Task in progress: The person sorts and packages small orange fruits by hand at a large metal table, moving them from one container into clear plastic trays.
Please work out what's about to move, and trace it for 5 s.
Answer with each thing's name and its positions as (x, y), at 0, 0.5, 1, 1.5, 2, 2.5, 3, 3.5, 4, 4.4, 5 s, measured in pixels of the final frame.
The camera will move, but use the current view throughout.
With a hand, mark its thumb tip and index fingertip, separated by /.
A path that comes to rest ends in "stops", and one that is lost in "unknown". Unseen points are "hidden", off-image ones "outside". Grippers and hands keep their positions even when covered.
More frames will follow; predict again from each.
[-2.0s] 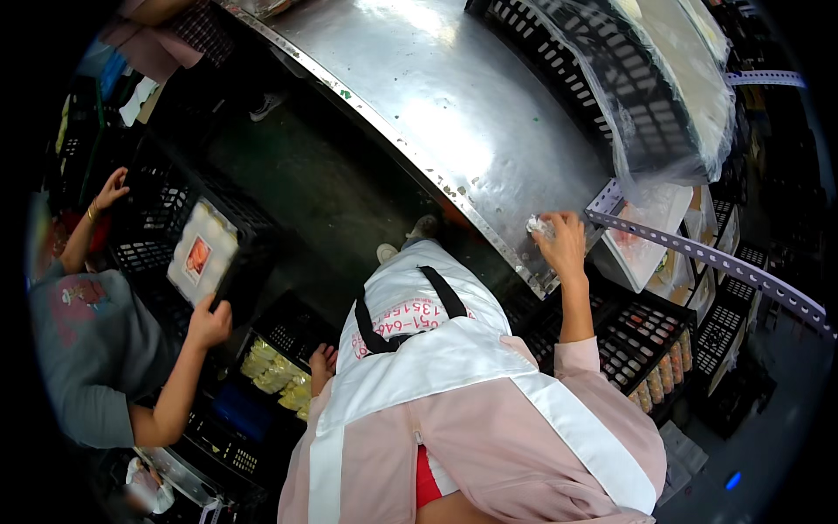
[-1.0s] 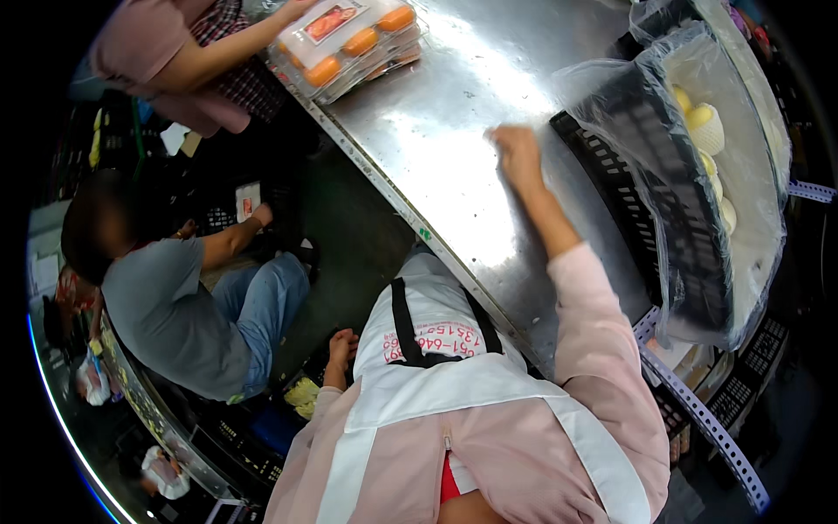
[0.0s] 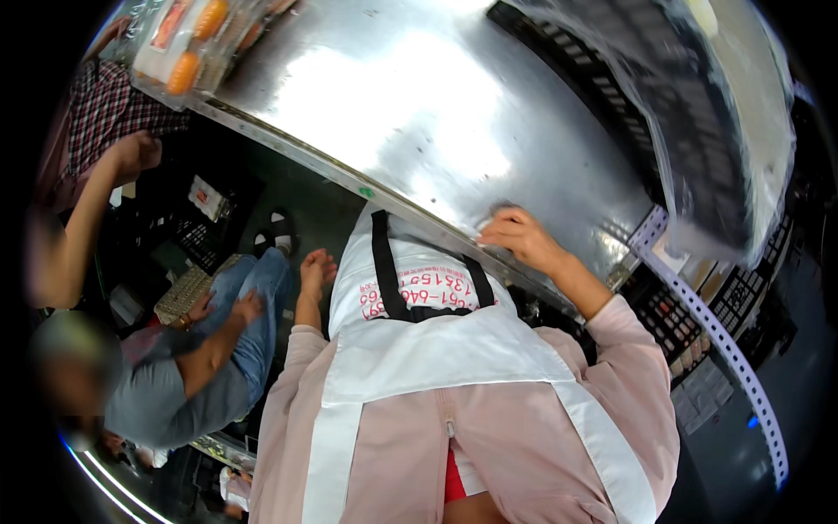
crumpled white tissue: (481, 238) (450, 225) (571, 278) (595, 268) (571, 297) (571, 288) (568, 283) (532, 254) (526, 268) (542, 265) (524, 252)
left hand: (323, 253)/(324, 252) (339, 257)/(339, 254) (338, 246)/(338, 244) (341, 239)/(342, 237) (347, 230)/(349, 220) (445, 216)/(454, 196) (468, 220)/(479, 204) (522, 263)/(547, 251) (519, 268)/(537, 262) (539, 262)/(545, 267) (506, 251)/(538, 246)
right hand: (509, 241)/(484, 240) (472, 232)/(458, 224) (583, 285)/(577, 283) (601, 276)/(601, 270) (578, 304)/(579, 299) (571, 287)/(572, 282) (570, 292)/(574, 286) (530, 261)/(537, 255) (563, 295)/(565, 286) (563, 311)/(565, 302) (527, 259)/(541, 248)

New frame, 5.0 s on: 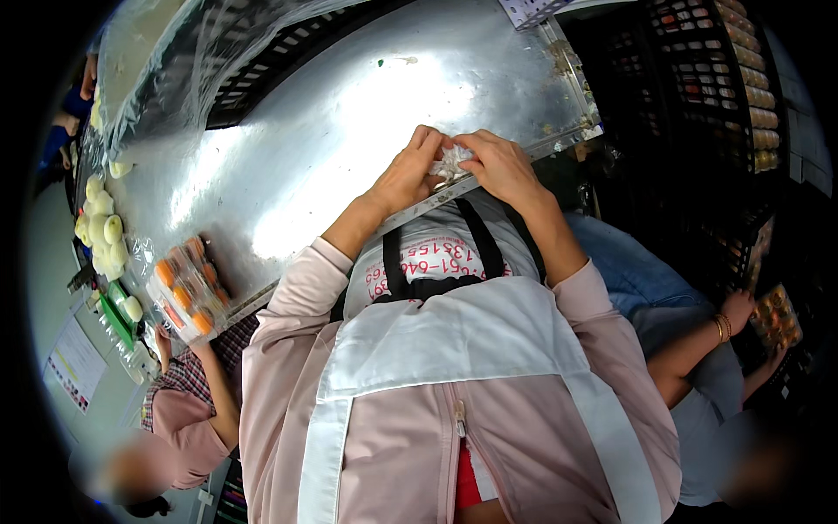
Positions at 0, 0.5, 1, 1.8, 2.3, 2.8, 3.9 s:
crumpled white tissue: (452, 161) (468, 157) (438, 176) (436, 212) (456, 228) (402, 192) (302, 184)
clear plastic pack of orange fruit: (776, 318) (776, 318) (776, 318) (537, 156) (318, 193) (185, 292) (197, 264)
left hand: (443, 177)/(451, 145) (426, 185)/(421, 177) (417, 198)/(416, 177) (520, 131)/(522, 136) (403, 165)/(413, 149) (250, 246)/(251, 237) (252, 257)/(251, 259)
right hand: (462, 162)/(459, 141) (483, 152)/(484, 152) (434, 189)/(446, 177) (430, 229)/(433, 201) (455, 245)/(453, 214) (404, 208)/(391, 183) (310, 182)/(297, 184)

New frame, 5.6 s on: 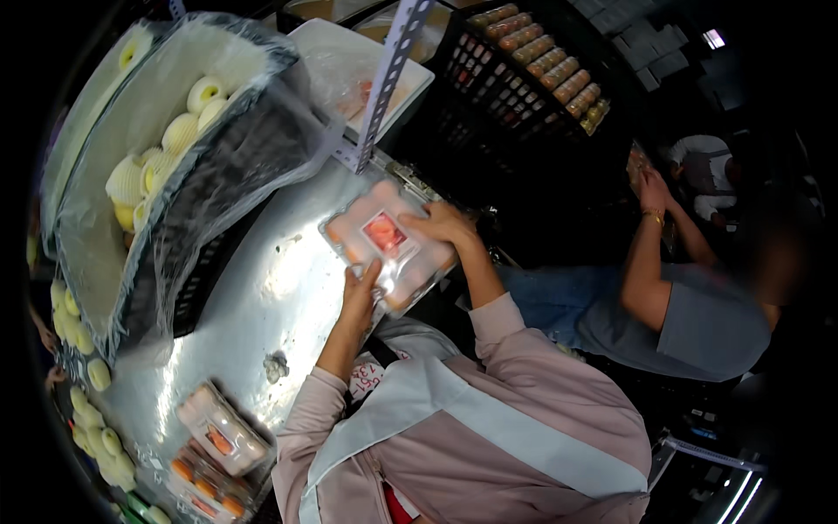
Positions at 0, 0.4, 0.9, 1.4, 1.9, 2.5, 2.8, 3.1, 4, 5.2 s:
crumpled white tissue: (275, 367) (275, 367) (275, 367) (275, 367) (275, 367) (275, 367) (275, 367) (275, 367) (268, 317) (332, 369)
clear plastic pack of orange fruit: (389, 242) (261, 338) (223, 422) (214, 431) stops
left hand: (373, 264)/(370, 259) (248, 373)/(231, 360) (217, 458)/(210, 455) (224, 460)/(209, 463) (219, 457)/(204, 461) (236, 429)/(220, 426) (253, 416)/(248, 414) (266, 413)/(275, 422) (275, 419)/(283, 423) (274, 412)/(281, 417)
right hand: (401, 221)/(421, 214) (280, 344)/(268, 312) (226, 436)/(217, 412) (220, 445)/(219, 415) (245, 431)/(246, 415) (302, 327)/(299, 315) (293, 343)/(289, 331) (303, 337)/(296, 326) (265, 319)/(261, 307) (341, 357)/(329, 367)

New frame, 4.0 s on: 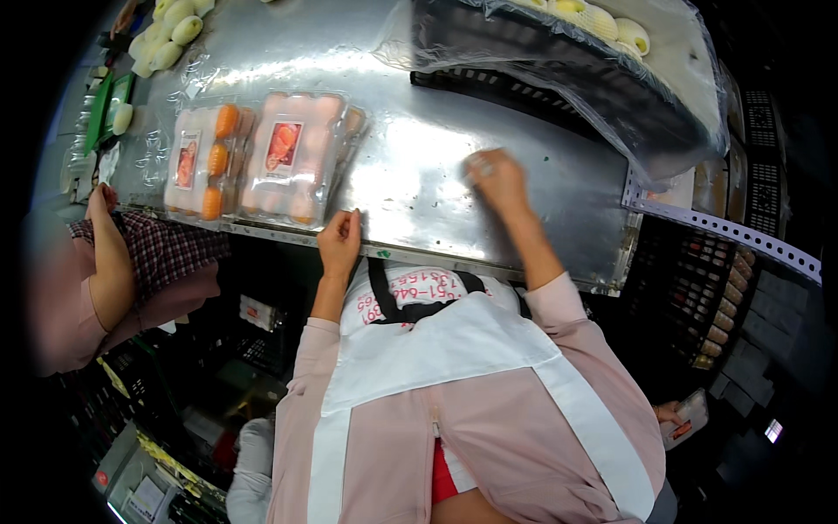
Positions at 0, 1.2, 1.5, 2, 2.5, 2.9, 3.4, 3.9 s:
crumpled white tissue: (477, 170) (458, 256) (403, 209) (512, 240) (542, 236) (413, 206) (537, 240) (527, 307)
left hand: (355, 213)/(353, 223) (368, 211)/(364, 220) (372, 213)/(366, 223) (374, 217)/(367, 226) (378, 217)/(371, 225) (380, 219)/(372, 227) (381, 222)/(372, 227) (377, 217)/(366, 221)
right hand: (470, 166)/(476, 157) (471, 260)/(453, 252) (421, 209)/(405, 206) (526, 246)/(512, 240) (539, 244)/(547, 230) (420, 216)/(416, 204) (539, 245)/(536, 234) (520, 304)/(522, 309)

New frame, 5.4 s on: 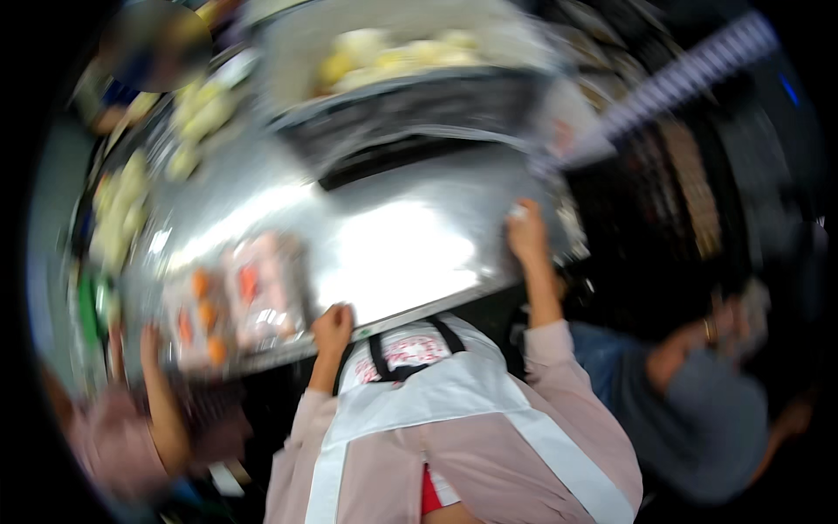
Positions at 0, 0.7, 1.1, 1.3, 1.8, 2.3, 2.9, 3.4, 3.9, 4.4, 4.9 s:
crumpled white tissue: (517, 211) (492, 216) (492, 216) (492, 216) (492, 216) (528, 207) (535, 225) (512, 274) (557, 258) (602, 241) (634, 236)
clear plastic pack of orange fruit: (290, 281) (290, 281) (283, 279) (272, 275) (241, 251) (246, 244) stops
clear plastic pack of orange fruit: (262, 288) (262, 288) (265, 279) (258, 270) (231, 241) stops
stack of clear packs of orange fruit: (196, 318) (196, 318) (203, 307) (205, 304) (184, 280) (175, 279) stops
left hand: (348, 307)/(343, 313) (225, 366)/(220, 377) (206, 343)/(212, 350) (211, 340)/(218, 345) (185, 320)/(199, 320) (253, 309)/(249, 302) (344, 293)/(338, 287) (395, 258)/(390, 252) (451, 258)/(443, 253) (512, 242)/(506, 238) (520, 232)/(514, 226)
right hand: (515, 219)/(523, 204) (343, 276)/(349, 265) (290, 286)/(309, 262) (281, 278)/(295, 256) (257, 238)/(283, 212) (529, 213)/(536, 202) (535, 232)/(532, 221) (516, 272)/(506, 267) (551, 264)/(549, 259) (602, 253)/(586, 243) (628, 216)/(616, 235)

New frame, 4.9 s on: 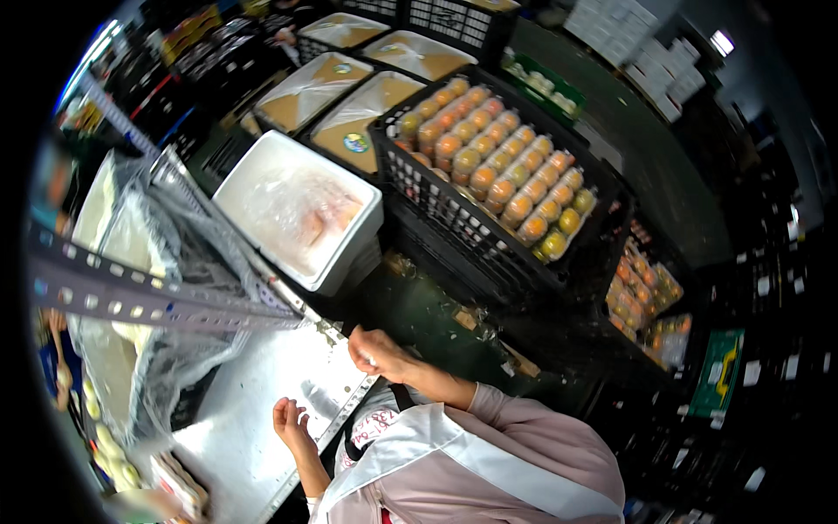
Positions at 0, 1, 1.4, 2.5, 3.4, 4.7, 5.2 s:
crumpled white tissue: (368, 360) (320, 310) (313, 321) hidden hidden hidden hidden
left hand: (292, 404)/(286, 401) (341, 480)/(337, 480) (341, 482)/(337, 483) (259, 516)/(262, 512) (205, 509)/(214, 511) (210, 512)/(210, 506) (211, 511)/(209, 504)
right hand: (355, 331)/(359, 360) (306, 334)/(294, 316) (306, 349)/(296, 338) (260, 397)/(255, 393) (196, 481)/(194, 459) (198, 486)/(199, 471) (199, 492)/(198, 471)

